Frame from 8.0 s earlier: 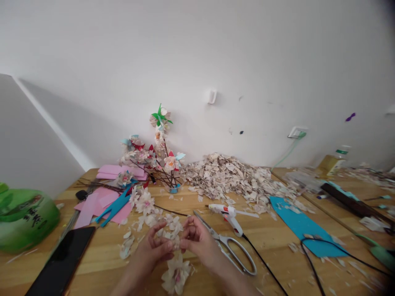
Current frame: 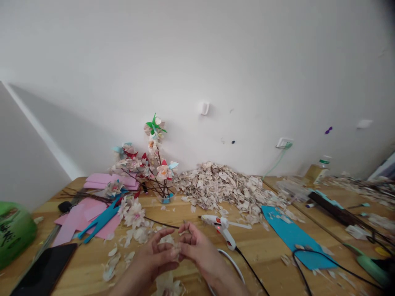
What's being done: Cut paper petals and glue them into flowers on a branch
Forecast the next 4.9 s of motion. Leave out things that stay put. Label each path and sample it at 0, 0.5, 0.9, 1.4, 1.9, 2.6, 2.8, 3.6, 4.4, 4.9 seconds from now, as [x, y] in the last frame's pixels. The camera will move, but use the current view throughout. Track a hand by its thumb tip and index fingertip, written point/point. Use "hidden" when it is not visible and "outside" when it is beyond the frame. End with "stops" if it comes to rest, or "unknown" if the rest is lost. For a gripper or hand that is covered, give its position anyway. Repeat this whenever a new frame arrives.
white hot glue gun: [220, 224] [220, 224] [218, 221] [215, 242] [214, 248] [214, 247] [214, 247] [215, 247] [221, 223] [220, 224]
small white paper petal: [177, 249] [174, 243] [173, 241] [171, 239] [171, 240] [170, 240] [170, 241] [171, 240] [170, 239] [150, 221]
left hand: [179, 247]/[175, 231] [173, 239]/[168, 226] [172, 242]/[166, 227] [171, 238]/[162, 228] [170, 238]/[163, 225] [170, 238]/[163, 226] [169, 239]/[162, 226] [171, 240]/[163, 227] [163, 233]/[161, 223] [146, 222]/[146, 210]
right hand: [175, 245]/[180, 233] [229, 243]/[234, 236] [212, 228]/[212, 224] [204, 251]/[200, 248] [205, 257]/[197, 247] [205, 254]/[197, 242] [205, 256]/[198, 243] [206, 256]/[199, 243] [215, 225]/[215, 225] [243, 237]/[243, 233]

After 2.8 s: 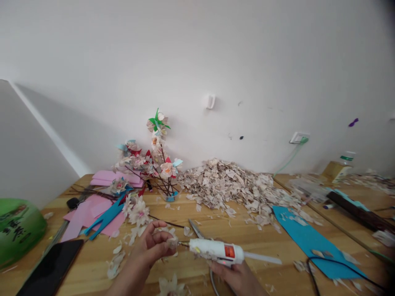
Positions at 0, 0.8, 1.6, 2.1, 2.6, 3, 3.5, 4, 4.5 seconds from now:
white hot glue gun: [220, 252] [222, 251] [228, 224] [227, 225] [199, 228] [224, 224] stops
small white paper petal: [173, 243] [173, 243] [173, 241] [151, 222] [150, 221] [149, 220] [150, 221] [148, 223] [154, 225]
left hand: [172, 242]/[165, 227] [173, 242]/[166, 228] [165, 235]/[163, 224] [147, 222]/[147, 210] [146, 223]/[146, 210] [144, 221]/[145, 209] [146, 222]/[145, 210] [144, 222]/[143, 211] [151, 224]/[149, 214]
right hand: [211, 261]/[202, 245] [212, 261]/[204, 245] [221, 226]/[221, 225] [252, 241]/[252, 236] [222, 248]/[213, 231] [229, 236]/[224, 227] [236, 240]/[231, 224] [205, 273]/[191, 253] outside/[167, 265]

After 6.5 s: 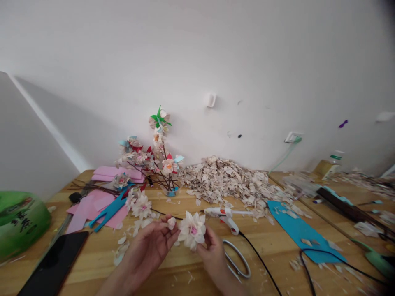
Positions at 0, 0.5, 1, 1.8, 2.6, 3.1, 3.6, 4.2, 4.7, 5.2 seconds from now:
white paper flower with pink center: [193, 230] [189, 242] [186, 262] [188, 262] [192, 260] [192, 261] [192, 263] [193, 265] [194, 263] [199, 253]
small white paper petal: [172, 223] [155, 211] hidden hidden hidden hidden hidden hidden hidden hidden
left hand: [168, 227]/[168, 217] [150, 209]/[147, 199] [163, 256]/[185, 249] [164, 265]/[194, 253] [166, 268]/[195, 254] [166, 261]/[194, 258] [166, 265]/[187, 272] [169, 274]/[190, 282] [155, 284]/[189, 238] [177, 267]/[183, 215]
right hand: [192, 242]/[191, 226] [193, 244]/[195, 244] [196, 256]/[194, 267] [194, 255]/[192, 267] [197, 251]/[190, 265] [197, 251]/[192, 265] [197, 253]/[192, 266] [196, 253]/[192, 266] [192, 258]/[190, 268] [193, 258]/[194, 254]

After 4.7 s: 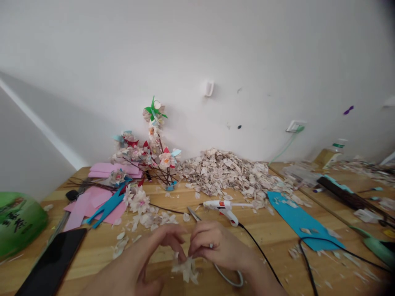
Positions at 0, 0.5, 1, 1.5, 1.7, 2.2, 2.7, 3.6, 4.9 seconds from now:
white paper flower with pink center: [186, 266] [191, 254] [188, 253] [188, 253] [188, 254] [188, 255] [184, 256] [178, 241] [153, 270]
small bunch of loose white petals: [120, 245] [120, 245] [120, 245] [120, 245] [120, 245] [120, 245] [120, 245] [120, 245] [113, 252]
left hand: [151, 281]/[185, 235] [173, 265]/[179, 211] [164, 268]/[182, 211] [162, 266]/[175, 211] [159, 272]/[175, 211] [160, 266]/[175, 210] [159, 266]/[177, 214] [137, 206]/[136, 189] [106, 261]/[119, 246]
right hand: [189, 253]/[188, 263] [191, 253]/[192, 249] [184, 258]/[188, 254] [185, 256]/[190, 255] [186, 256]/[190, 255] [186, 260]/[188, 255] [184, 258]/[187, 253] [181, 241]/[183, 241] [175, 276]/[163, 261]

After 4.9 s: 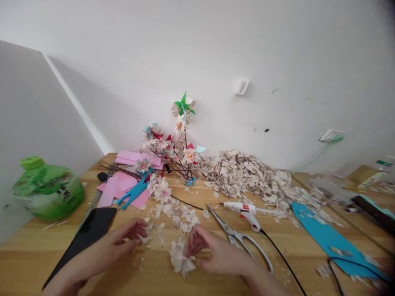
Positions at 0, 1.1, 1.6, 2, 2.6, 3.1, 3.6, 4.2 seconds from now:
white paper flower with pink center: [181, 256] [195, 258] [203, 256] [206, 255] [207, 254] [208, 256] [212, 249] [219, 246]
small bunch of loose white petals: [146, 233] hidden hidden hidden [147, 207] [137, 216] stops
left hand: [141, 239]/[149, 228] [154, 239]/[162, 222] [154, 232]/[161, 215] [156, 227]/[167, 210] [160, 211]/[152, 198] [149, 246]/[156, 220] [167, 259]/[174, 230] [161, 270]/[172, 240]
right hand: [203, 266]/[192, 250] [200, 254]/[200, 251] [208, 251]/[210, 249] [211, 249]/[214, 248] [211, 247]/[215, 245] [211, 250]/[215, 247] [217, 243]/[220, 241] [224, 241]/[227, 238]

